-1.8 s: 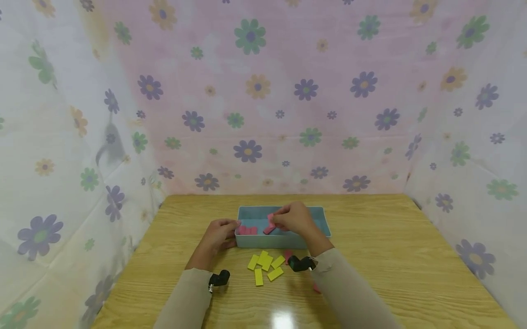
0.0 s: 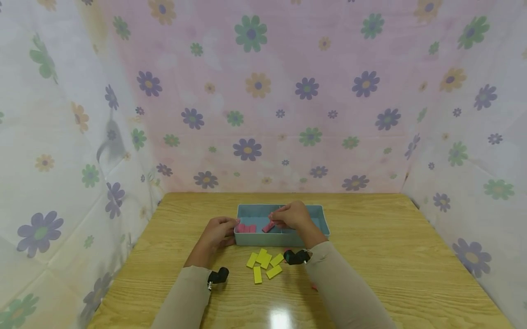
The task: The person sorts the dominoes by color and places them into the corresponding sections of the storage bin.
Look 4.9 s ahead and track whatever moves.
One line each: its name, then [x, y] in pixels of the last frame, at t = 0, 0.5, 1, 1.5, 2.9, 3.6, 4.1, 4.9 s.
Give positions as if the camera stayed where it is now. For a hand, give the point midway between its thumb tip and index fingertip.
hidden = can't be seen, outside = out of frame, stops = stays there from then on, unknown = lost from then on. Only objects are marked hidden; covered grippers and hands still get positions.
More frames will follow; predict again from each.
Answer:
pink domino: [272, 219] [273, 221] [274, 227] [276, 232] stops
pink domino: [287, 252] [287, 252] [287, 252] [287, 252] [287, 252] [287, 252] [288, 256] [299, 266]
right hand: [275, 216] [276, 216] [276, 216] [277, 215] [298, 232] [298, 249] [295, 258] [305, 267]

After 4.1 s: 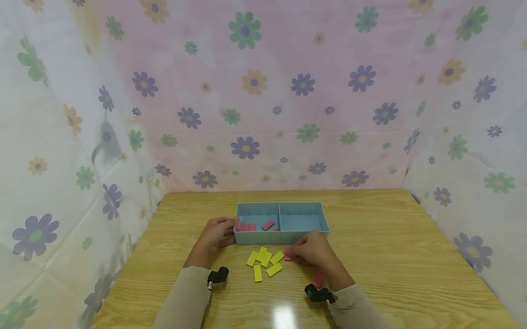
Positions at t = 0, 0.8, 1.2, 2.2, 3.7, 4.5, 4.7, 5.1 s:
pink domino: [287, 254] [298, 264] [296, 262] [292, 258] [289, 240] [287, 228] [284, 224] [278, 222]
right hand: [294, 255] [305, 264] [301, 267] [298, 263] [294, 241] [293, 227] [290, 223] [284, 218]

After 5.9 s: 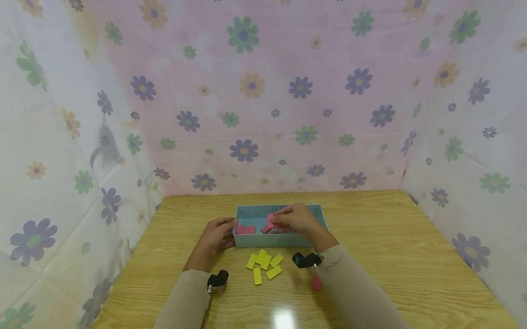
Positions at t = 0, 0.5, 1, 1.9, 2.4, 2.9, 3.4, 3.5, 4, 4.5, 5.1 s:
right hand: [275, 218] [276, 217] [275, 217] [278, 218] [278, 217] [278, 217] [279, 217] [280, 217] [288, 220] [302, 233] [319, 253]

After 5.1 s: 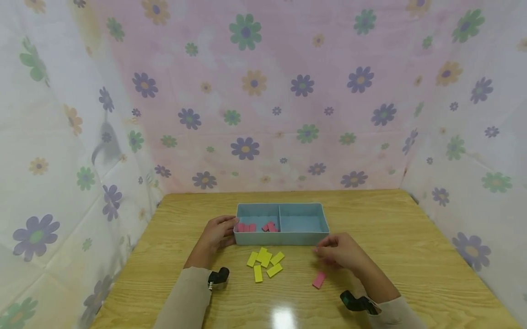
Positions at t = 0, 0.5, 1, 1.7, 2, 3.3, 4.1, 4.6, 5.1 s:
pink domino: [319, 280] [319, 280] [317, 280] [314, 278] [311, 274] [305, 265] [303, 260] [300, 251] [294, 240]
right hand: [320, 251] [330, 269] [327, 275] [319, 270] [317, 269] [312, 271] [310, 265] [305, 255] [300, 243]

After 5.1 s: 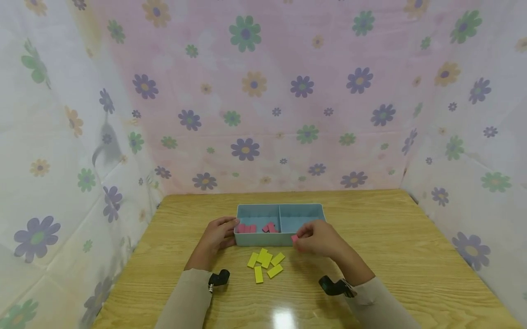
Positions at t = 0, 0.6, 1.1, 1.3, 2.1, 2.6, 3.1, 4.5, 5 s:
pink domino: [295, 240] [290, 225] [286, 221] [284, 219] [275, 215] [275, 219] [272, 219] [272, 224] [270, 226]
right hand: [300, 243] [294, 225] [291, 219] [289, 216] [279, 213] stops

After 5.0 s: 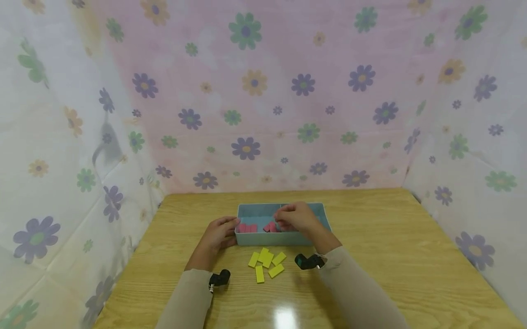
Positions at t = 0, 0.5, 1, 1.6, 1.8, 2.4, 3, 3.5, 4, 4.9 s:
left hand: [244, 219] [243, 219] [243, 219] [243, 219] [243, 219] [243, 219] [234, 220] [234, 227] [239, 235] [257, 252]
right hand: [280, 215] [291, 212] [321, 204] [332, 208] [331, 209] [330, 214] stops

